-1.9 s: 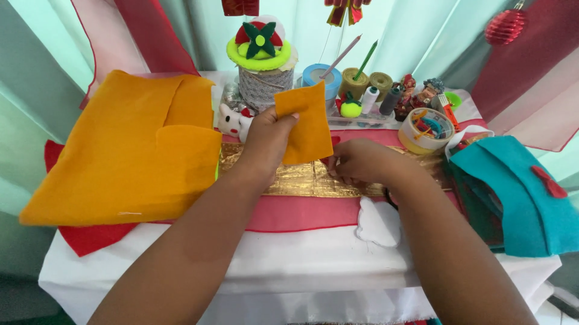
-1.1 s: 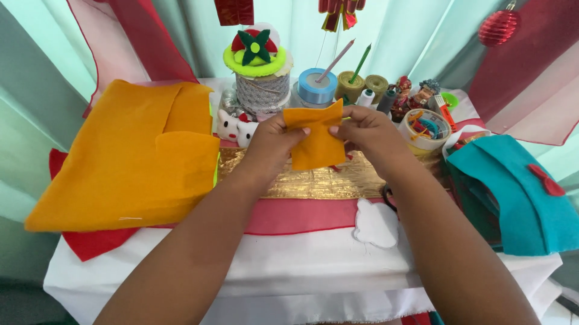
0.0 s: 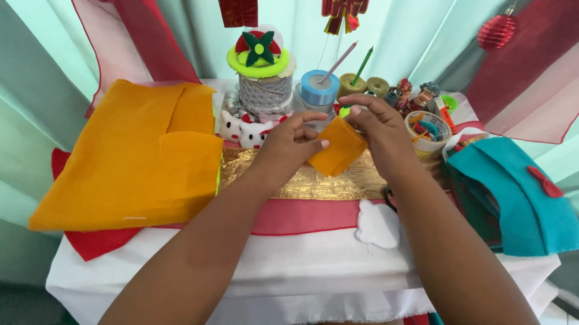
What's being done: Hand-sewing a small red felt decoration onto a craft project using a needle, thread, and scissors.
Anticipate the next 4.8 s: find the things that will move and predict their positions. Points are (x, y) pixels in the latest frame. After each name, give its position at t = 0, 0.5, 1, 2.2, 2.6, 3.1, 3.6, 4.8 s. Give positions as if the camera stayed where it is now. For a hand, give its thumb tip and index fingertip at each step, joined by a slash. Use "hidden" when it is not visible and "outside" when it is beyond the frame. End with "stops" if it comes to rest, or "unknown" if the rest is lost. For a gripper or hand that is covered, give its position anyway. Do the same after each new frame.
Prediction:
small orange felt piece: (337, 146) (330, 132) (324, 134) (321, 121) (323, 121) (319, 125) (321, 126) (352, 135)
left hand: (324, 143)/(323, 118) (318, 130)/(324, 102) (311, 122)/(299, 83) (316, 115)/(317, 120) (311, 117)/(313, 118) (318, 125)/(312, 122) (317, 120)/(315, 123) (316, 139)/(323, 134)
right hand: (356, 111)/(345, 100) (340, 119)/(336, 117) (321, 132)/(320, 123) (334, 121)/(333, 122) (338, 117)/(338, 128) (337, 121)/(336, 123) (336, 121)/(336, 115) (380, 113)/(373, 114)

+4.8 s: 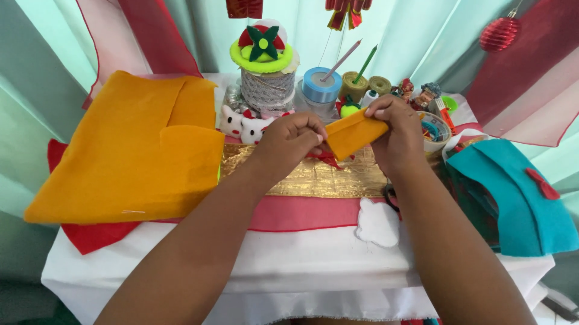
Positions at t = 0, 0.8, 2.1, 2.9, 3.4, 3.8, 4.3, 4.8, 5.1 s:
small orange felt piece: (355, 134) (338, 149) (352, 144) (365, 116) (327, 146) (324, 129) (322, 134) (318, 138) (302, 127)
left hand: (319, 136)/(327, 132) (326, 146)/(338, 132) (339, 160)/(345, 146) (310, 151)/(325, 141) (323, 133)/(323, 115) (312, 119)/(310, 95) (322, 121)/(319, 113) (323, 125)/(320, 113) (303, 110)/(301, 107)
right hand: (382, 112)/(376, 113) (363, 105)/(351, 102) (351, 112)/(349, 116) (389, 92)/(386, 96) (338, 124)/(340, 121) (338, 121)/(335, 115) (335, 124)/(333, 118) (337, 119)/(334, 112) (351, 136)/(344, 133)

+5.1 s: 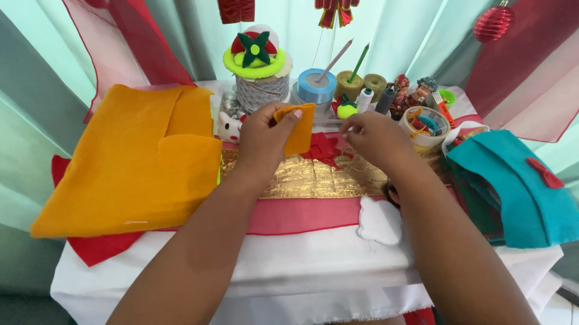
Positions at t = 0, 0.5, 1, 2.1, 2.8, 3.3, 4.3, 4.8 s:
small orange felt piece: (298, 129) (301, 138) (299, 137) (301, 140) (300, 136) (300, 139) (308, 140) (300, 137)
sewing needle with white thread: hidden (345, 146) (361, 110) (361, 94) (319, 124) stops
left hand: (298, 112)/(296, 109) (302, 118)/(300, 117) (299, 118)/(297, 114) (302, 121)/(300, 118) (300, 119)/(300, 120) (300, 120)/(299, 120) (320, 128)/(315, 119) (309, 124)/(305, 120)
right hand: (348, 135)/(342, 133) (356, 148)/(341, 146) (376, 126)/(363, 115) (366, 97)/(356, 95) (325, 123)/(319, 125) (329, 126)/(317, 122) (327, 124)/(326, 117) (330, 118)/(322, 121)

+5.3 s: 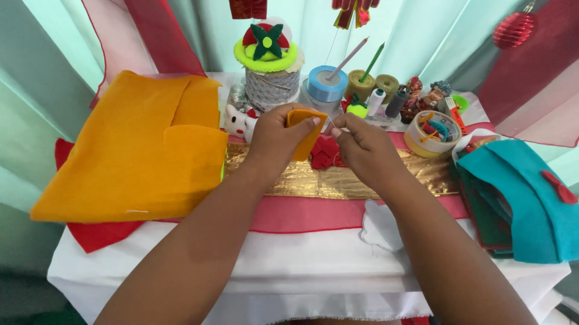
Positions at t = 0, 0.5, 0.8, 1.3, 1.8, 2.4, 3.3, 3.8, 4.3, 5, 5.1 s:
small orange felt piece: (308, 134) (308, 133) (308, 135) (308, 134) (310, 128) (307, 123) (308, 123) (314, 129) (302, 131) (316, 147) (316, 148)
sewing needle with white thread: (331, 123) (330, 123) (331, 124) (331, 123) (332, 124) (331, 124) (332, 125) (332, 128) (325, 120) (346, 119) (362, 109)
left hand: (318, 119)/(314, 112) (318, 120)/(317, 115) (319, 120)/(317, 115) (320, 122)/(321, 116) (323, 130)/(327, 119) (317, 124)/(323, 115) (319, 127)/(323, 117) (322, 133)/(327, 123) (312, 115)/(312, 109) (328, 136)/(330, 126) (327, 137)/(330, 127)
right hand: (338, 130)/(325, 130) (337, 130)/(327, 136) (337, 130)/(330, 137) (338, 128)/(329, 136) (338, 128)/(329, 136) (339, 129)/(328, 135) (339, 130)/(328, 136) (340, 129)/(329, 135) (327, 131)/(326, 123) (352, 113)/(347, 115) (366, 105)/(361, 106)

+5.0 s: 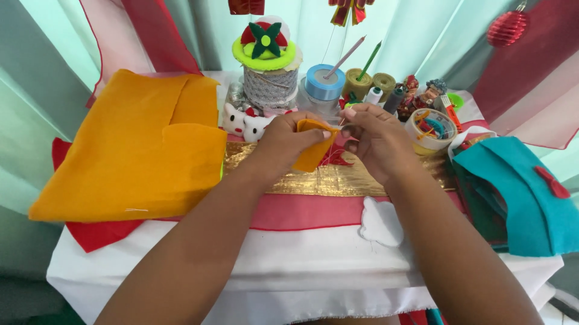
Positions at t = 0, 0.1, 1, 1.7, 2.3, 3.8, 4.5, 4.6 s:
small orange felt piece: (315, 145) (314, 146) (303, 135) (304, 138) (310, 147) (317, 149) (317, 139) (317, 139)
sewing needle with white thread: (344, 117) (360, 107) (322, 138) (338, 117) (418, 87) (378, 93) (334, 122) (335, 121)
left hand: (326, 133)/(328, 124) (326, 135)/(328, 125) (313, 120)/(313, 113) (314, 118)/(315, 113) (325, 133)/(327, 128) (329, 131)/(328, 126) (329, 131)/(332, 123) (328, 130)/(333, 124)
right hand: (349, 112)/(344, 114) (363, 103)/(358, 105) (326, 140)/(320, 135) (341, 114)/(333, 129) (429, 82)/(419, 84) (379, 94)/(377, 89) (347, 121)/(336, 117) (347, 121)/(336, 117)

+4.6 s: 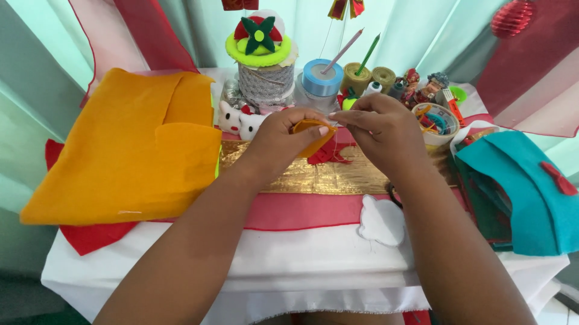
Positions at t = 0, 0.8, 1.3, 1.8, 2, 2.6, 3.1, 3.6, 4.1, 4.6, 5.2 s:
small orange felt piece: (314, 137) (306, 131) (307, 131) (310, 127) (311, 123) (316, 136) (318, 135) (314, 132) (310, 124) stops
sewing needle with white thread: (333, 118) (324, 128) (325, 127) (324, 127) (344, 108) (462, 64) (366, 106) (350, 126) (337, 151) (382, 146) (411, 134)
left hand: (326, 128)/(330, 121) (311, 116)/(317, 111) (313, 118)/(319, 113) (320, 127)/(324, 121) (318, 123)/(323, 120) (326, 136)/(333, 134) (326, 135)/(332, 131) (324, 134)/(327, 129) (318, 125)/(323, 119) (313, 123)/(321, 118) (303, 128)/(314, 121)
right hand: (346, 118)/(334, 114) (328, 135)/(318, 137) (328, 133)/(320, 136) (327, 129)/(322, 133) (346, 102)/(345, 112) (470, 60)/(470, 62) (368, 115)/(361, 104) (361, 130)/(345, 125) (339, 160)/(331, 148) (390, 132)/(374, 141) (418, 115)/(407, 135)

